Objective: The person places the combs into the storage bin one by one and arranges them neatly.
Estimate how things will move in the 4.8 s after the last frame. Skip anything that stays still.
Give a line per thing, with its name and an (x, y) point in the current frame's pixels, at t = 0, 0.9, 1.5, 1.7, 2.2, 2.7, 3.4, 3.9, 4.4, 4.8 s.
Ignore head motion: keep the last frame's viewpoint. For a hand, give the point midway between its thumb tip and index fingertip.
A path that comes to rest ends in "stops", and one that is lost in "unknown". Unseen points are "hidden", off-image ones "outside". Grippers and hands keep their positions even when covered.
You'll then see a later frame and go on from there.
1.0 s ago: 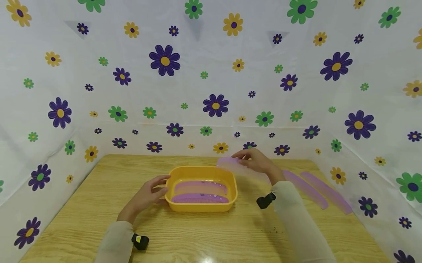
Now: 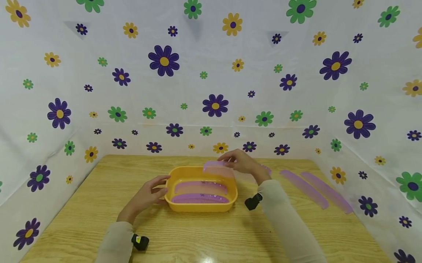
translucent purple comb: (230, 168) (224, 169) (221, 171) (221, 170) (219, 171) (216, 173) (212, 174) (210, 174) (206, 176) (204, 176)
right hand: (222, 162) (216, 163) (213, 164) (213, 165) (210, 166) (208, 167) (204, 168) (202, 169) (199, 169) (197, 171)

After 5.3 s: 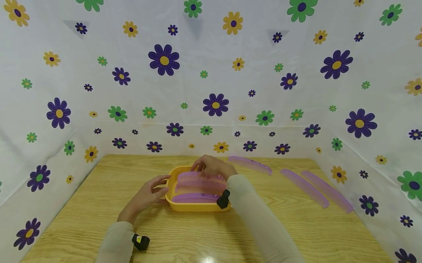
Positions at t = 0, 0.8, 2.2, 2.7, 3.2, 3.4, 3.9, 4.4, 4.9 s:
translucent purple comb: (204, 178) (201, 183) stops
right hand: (198, 171) (199, 176) (199, 176) (201, 174) (208, 168) (212, 170) (212, 183) (212, 184) (222, 164)

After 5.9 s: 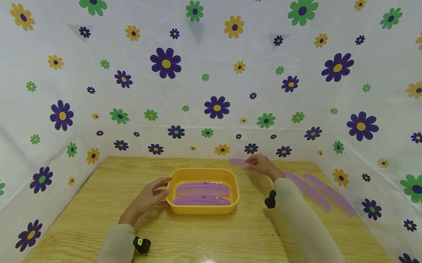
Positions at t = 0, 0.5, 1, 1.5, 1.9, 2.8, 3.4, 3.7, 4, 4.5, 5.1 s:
right hand: (247, 163) (253, 163) (255, 165) (254, 165) (255, 166) (256, 167) (259, 165) (259, 165) (259, 165) (259, 163) (258, 161)

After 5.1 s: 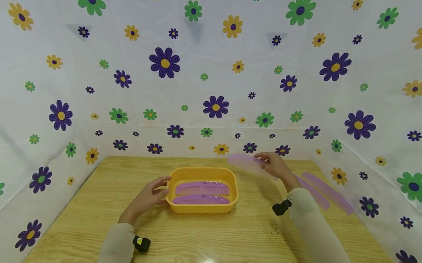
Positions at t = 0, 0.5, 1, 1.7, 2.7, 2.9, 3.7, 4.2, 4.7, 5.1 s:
translucent purple comb: (252, 163) (249, 161) (245, 162) (238, 165) (227, 168) (225, 169) (219, 173) (212, 175) (207, 177) (205, 179)
right hand: (257, 160) (254, 159) (251, 159) (245, 163) (236, 165) (233, 166) (227, 170) (221, 172) (215, 174) (214, 176)

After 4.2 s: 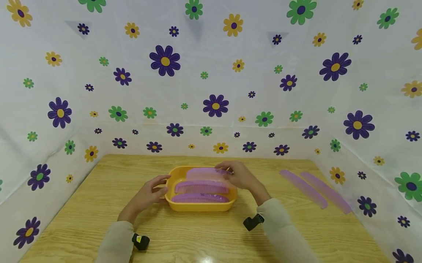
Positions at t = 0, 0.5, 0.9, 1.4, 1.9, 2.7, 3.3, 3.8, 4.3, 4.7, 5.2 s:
translucent purple comb: (212, 174) (207, 176) (204, 178) (203, 182) (201, 187) (200, 190) (200, 192) (199, 195) stops
right hand: (221, 171) (215, 173) (213, 175) (211, 177) (208, 182) (206, 186) (206, 187) (206, 189) (207, 188) (211, 184) (222, 181)

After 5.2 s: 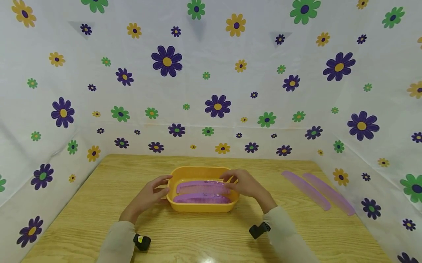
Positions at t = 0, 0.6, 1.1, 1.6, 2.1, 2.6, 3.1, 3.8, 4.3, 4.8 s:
right hand: (224, 181) (240, 181) (258, 183) (276, 185) (292, 183) (300, 184) (306, 184) (308, 189) stops

